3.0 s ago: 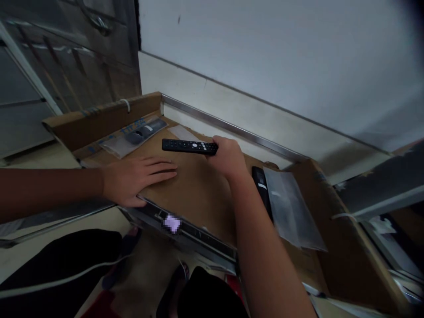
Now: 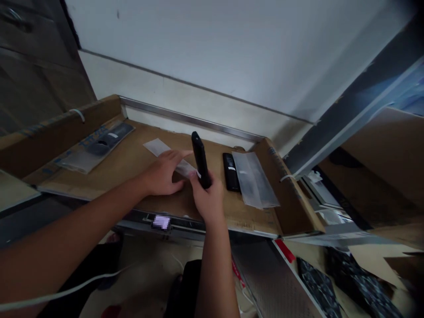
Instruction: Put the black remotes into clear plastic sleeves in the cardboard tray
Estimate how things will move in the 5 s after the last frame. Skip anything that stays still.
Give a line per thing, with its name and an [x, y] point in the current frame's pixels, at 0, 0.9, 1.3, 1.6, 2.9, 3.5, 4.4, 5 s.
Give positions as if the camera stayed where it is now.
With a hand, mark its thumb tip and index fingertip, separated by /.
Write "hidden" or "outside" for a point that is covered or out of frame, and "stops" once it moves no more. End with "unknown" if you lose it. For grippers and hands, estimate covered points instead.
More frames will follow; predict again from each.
black remote control: [201, 161] [214, 182] [208, 188] [208, 190] [201, 176] [197, 174] [193, 162] [189, 157]
clear plastic sleeve: [171, 156] [160, 154] [162, 155] [161, 155] [179, 141] [179, 141] [189, 151] [189, 157]
left hand: [183, 180]/[194, 155] [187, 162]/[188, 155] [185, 168]/[193, 160] [185, 166]/[192, 161] [189, 163]/[196, 158] [185, 161]/[190, 157] [194, 168]/[196, 161] [202, 178]/[203, 173]
right hand: [192, 172]/[194, 179] [210, 190]/[214, 199] [209, 192]/[210, 201] [208, 193]/[209, 202] [201, 178]/[201, 183] [194, 186]/[196, 183] [199, 176]/[198, 167] [200, 177]/[201, 174]

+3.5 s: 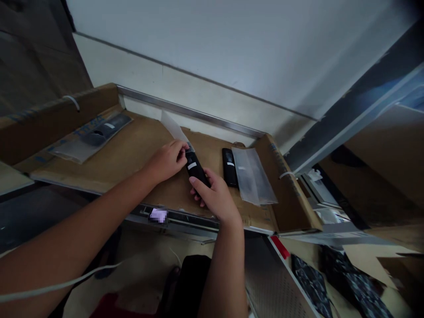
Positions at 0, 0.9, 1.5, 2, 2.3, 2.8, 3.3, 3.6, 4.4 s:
black remote control: [195, 168] [191, 155] [187, 150] [186, 149] [186, 148] [185, 150] [184, 151] [183, 152] [182, 155]
clear plastic sleeve: [177, 133] [187, 143] [187, 149] [187, 150] [187, 150] [186, 153] [184, 153] [183, 154] [182, 157]
left hand: [183, 154]/[188, 150] [191, 161]/[194, 155] [199, 172]/[201, 167] [193, 163]/[194, 162] [197, 170]/[198, 170] [183, 181]/[189, 181] [186, 179]/[190, 181] [187, 183]/[190, 179] [180, 182]/[186, 176]
right hand: [191, 179]/[193, 176] [196, 170]/[196, 161] [197, 171]/[198, 168] [199, 174]/[198, 173] [200, 172]/[198, 174] [197, 173]/[198, 179] [196, 175]/[195, 173] [195, 173]/[195, 176] [195, 180]/[194, 178]

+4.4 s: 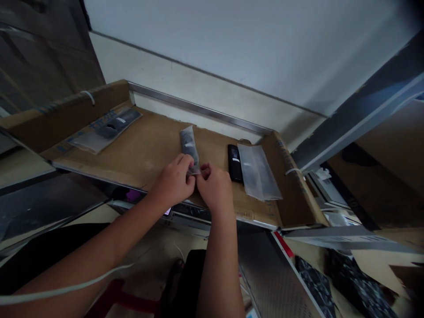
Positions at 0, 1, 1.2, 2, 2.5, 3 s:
black remote control: [189, 148] [190, 149] [190, 149] [189, 145] [148, 123] [140, 130]
clear plastic sleeve: [189, 150] [191, 151] [191, 154] [191, 156] [142, 127] [134, 134]
left hand: [186, 175]/[193, 169] [184, 174]/[190, 169] [184, 169]/[188, 165] [198, 155]/[198, 148] [151, 135]/[160, 130] [143, 228]/[152, 228]
right hand: [200, 174]/[200, 172] [203, 178]/[199, 174] [206, 184]/[201, 178] [220, 172]/[216, 168] [219, 170]/[216, 168] [217, 168]/[215, 168]

